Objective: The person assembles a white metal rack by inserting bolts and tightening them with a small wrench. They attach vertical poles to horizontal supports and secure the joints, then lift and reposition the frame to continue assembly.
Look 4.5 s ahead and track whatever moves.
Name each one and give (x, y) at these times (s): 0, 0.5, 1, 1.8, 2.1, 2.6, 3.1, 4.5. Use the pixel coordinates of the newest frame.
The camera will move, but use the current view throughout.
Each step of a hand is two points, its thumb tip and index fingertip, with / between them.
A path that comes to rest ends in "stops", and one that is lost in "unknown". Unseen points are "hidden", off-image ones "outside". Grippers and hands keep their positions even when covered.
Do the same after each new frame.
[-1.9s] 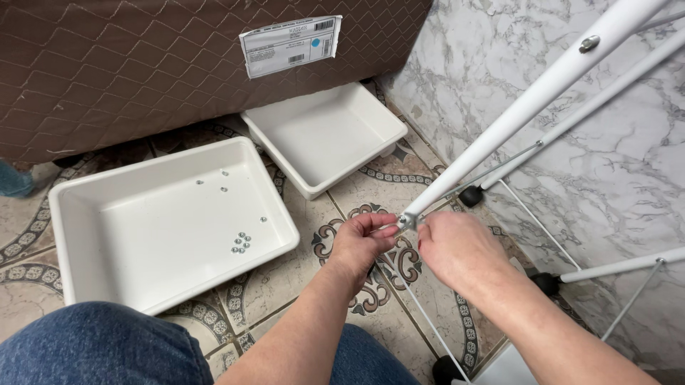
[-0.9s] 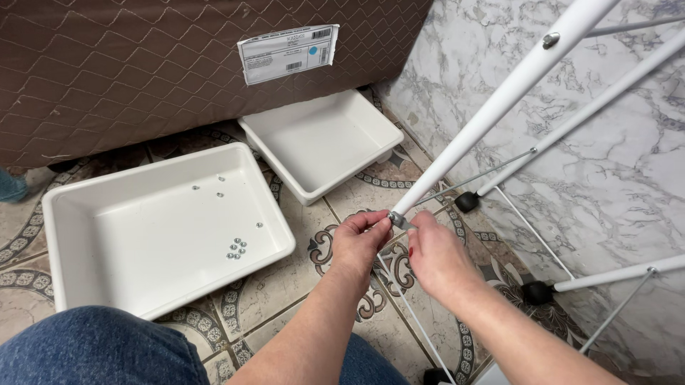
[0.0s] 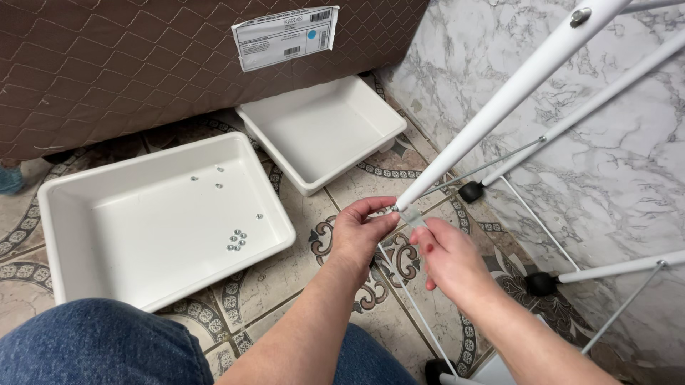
left hand: (396, 217)/(394, 201) (396, 207)/(390, 206) (391, 204)/(387, 203) (391, 209)/(389, 204) (393, 216)/(389, 206) (390, 210)/(386, 208) stops
right hand: (422, 233)/(416, 246) (422, 230)/(403, 224) (425, 217)/(411, 214) (423, 212)/(403, 209) stops

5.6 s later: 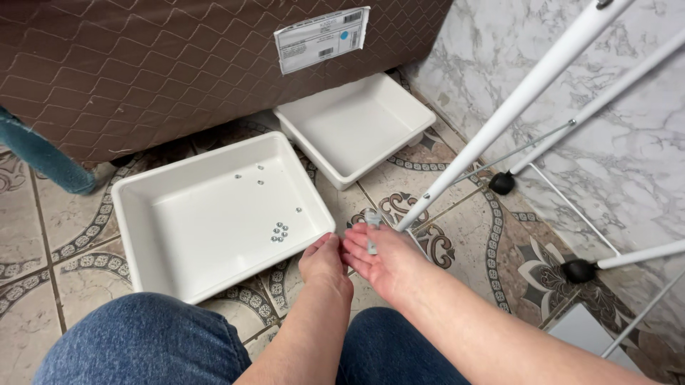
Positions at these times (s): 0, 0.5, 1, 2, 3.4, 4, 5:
small flat metal wrench: (372, 230) (351, 237) (401, 257) outside outside outside outside
small silver cap nut: hidden hidden hidden (537, 373) (548, 369) (557, 372) (549, 376)
left hand: (333, 236)/(332, 235) (307, 230)/(305, 225) (378, 231)/(391, 246) (525, 374)/(528, 366) (537, 372)/(537, 362) (555, 382)/(544, 372) (545, 363)/(537, 365)
right hand: (370, 227)/(357, 229) (350, 235)/(335, 240) (398, 255)/(383, 253) outside outside outside outside

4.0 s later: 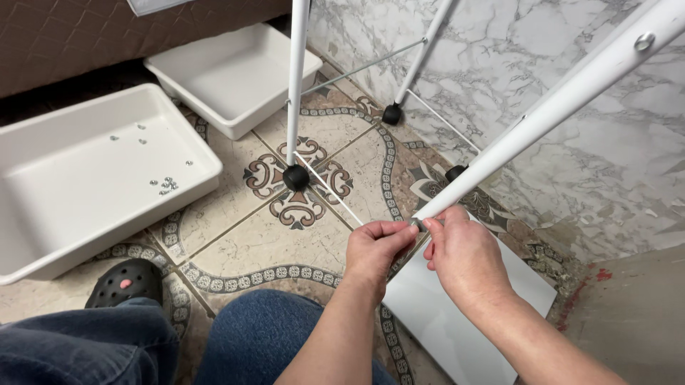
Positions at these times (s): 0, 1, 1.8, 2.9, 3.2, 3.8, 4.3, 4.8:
small flat metal wrench: (423, 225) (450, 257) (439, 264) (462, 245) (453, 240) (441, 236) (439, 231) (445, 223)
left hand: (412, 229)/(407, 227) (403, 218)/(399, 223) (399, 216)/(397, 224) (391, 213)/(397, 219) (400, 216)/(394, 219) (401, 218)/(391, 216) (402, 214)/(395, 212) (394, 216)/(397, 221)
right hand: (427, 221)/(434, 231) (452, 247)/(446, 265) (442, 253)/(438, 267) (467, 232)/(462, 252) (459, 230)/(455, 243) (435, 227)/(440, 235) (432, 223)/(435, 227) (437, 215)/(437, 223)

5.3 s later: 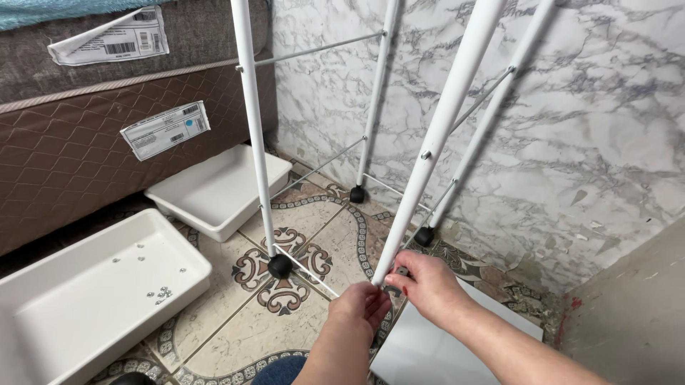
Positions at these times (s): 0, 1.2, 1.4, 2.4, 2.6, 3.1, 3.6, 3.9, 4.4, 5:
small flat metal wrench: (397, 277) (383, 282) (381, 284) (214, 212) (182, 217) (190, 249) (211, 223) (205, 170) outside outside
left hand: (371, 285)/(375, 289) (349, 279)/(358, 284) (355, 278)/(359, 281) (185, 232)/(200, 224) (153, 233)/(174, 222) (147, 283)/(168, 279) (181, 236)/(207, 231) (184, 169)/(218, 173) outside outside
right hand: (389, 280)/(398, 279) (371, 281)/(379, 280) (369, 280)/(376, 281) (212, 211)/(207, 219) (175, 221)/(173, 229) (186, 255)/(180, 262) (206, 229)/(199, 234) (200, 172)/(189, 179) outside outside

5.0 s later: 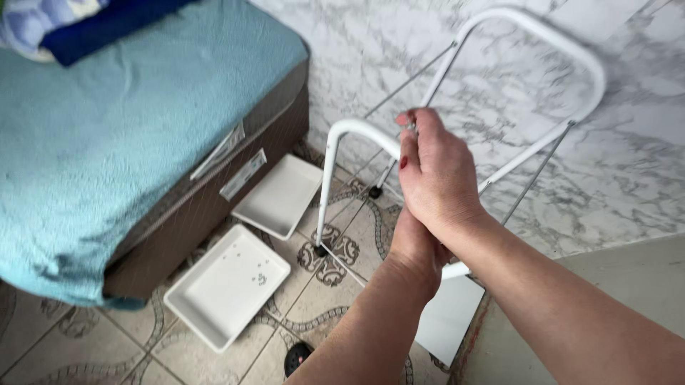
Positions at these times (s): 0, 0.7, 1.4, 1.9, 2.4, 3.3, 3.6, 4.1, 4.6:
small flat metal wrench: (411, 125) (382, 149) (536, 124) (551, 134) (556, 181) (526, 141) (525, 160) (500, 211) (489, 217)
white metal rack frame on casters: (444, 160) (412, 149) (393, 173) (404, 160) (437, 172) (420, 166) (415, 176) (393, 213) (426, 237)
left hand: (423, 169)/(455, 179) (347, 155)/(382, 174) (299, 124)/(332, 159) (308, 96)/(289, 107) (351, 94)/(308, 80) (519, 202)/(488, 198) (496, 235)/(486, 220) (439, 285)/(446, 265) (399, 239)/(419, 234)
right hand: (400, 126)/(403, 121) (383, 155)/(386, 162) (533, 126)/(519, 136) (550, 135)/(535, 145) (560, 188)/(545, 197) (536, 150)/(518, 150) (537, 169)/(531, 167) (513, 228)/(506, 226) (517, 253)/(504, 243)

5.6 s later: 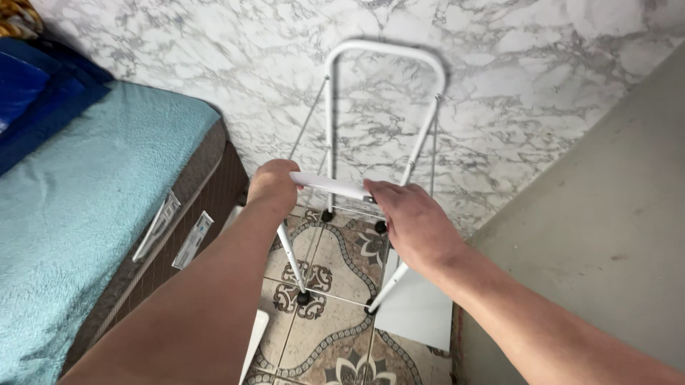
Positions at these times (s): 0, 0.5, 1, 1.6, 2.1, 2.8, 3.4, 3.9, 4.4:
small flat metal wrench: (369, 198) (384, 184) (389, 209) (356, 317) (346, 302) (320, 298) (292, 308) hidden hidden
white metal rack frame on casters: (353, 187) (356, 186) (346, 204) (365, 225) (367, 233) stops
left hand: (293, 181)/(301, 181) (286, 172)/(294, 169) (287, 187)/(272, 170) (303, 235)/(300, 234) (312, 234)/(303, 225) (299, 264)/(297, 259) (283, 298)/(269, 290) (271, 308)/(262, 295) (276, 316)/(271, 295)
right hand: (387, 206)/(365, 180) (401, 188)/(380, 164) (403, 213)/(380, 187) (366, 324)/(355, 311) (345, 304)/(342, 301) (320, 302)/(316, 297) (294, 310)/(285, 299) (308, 316)/(297, 303) (310, 317)/(303, 307)

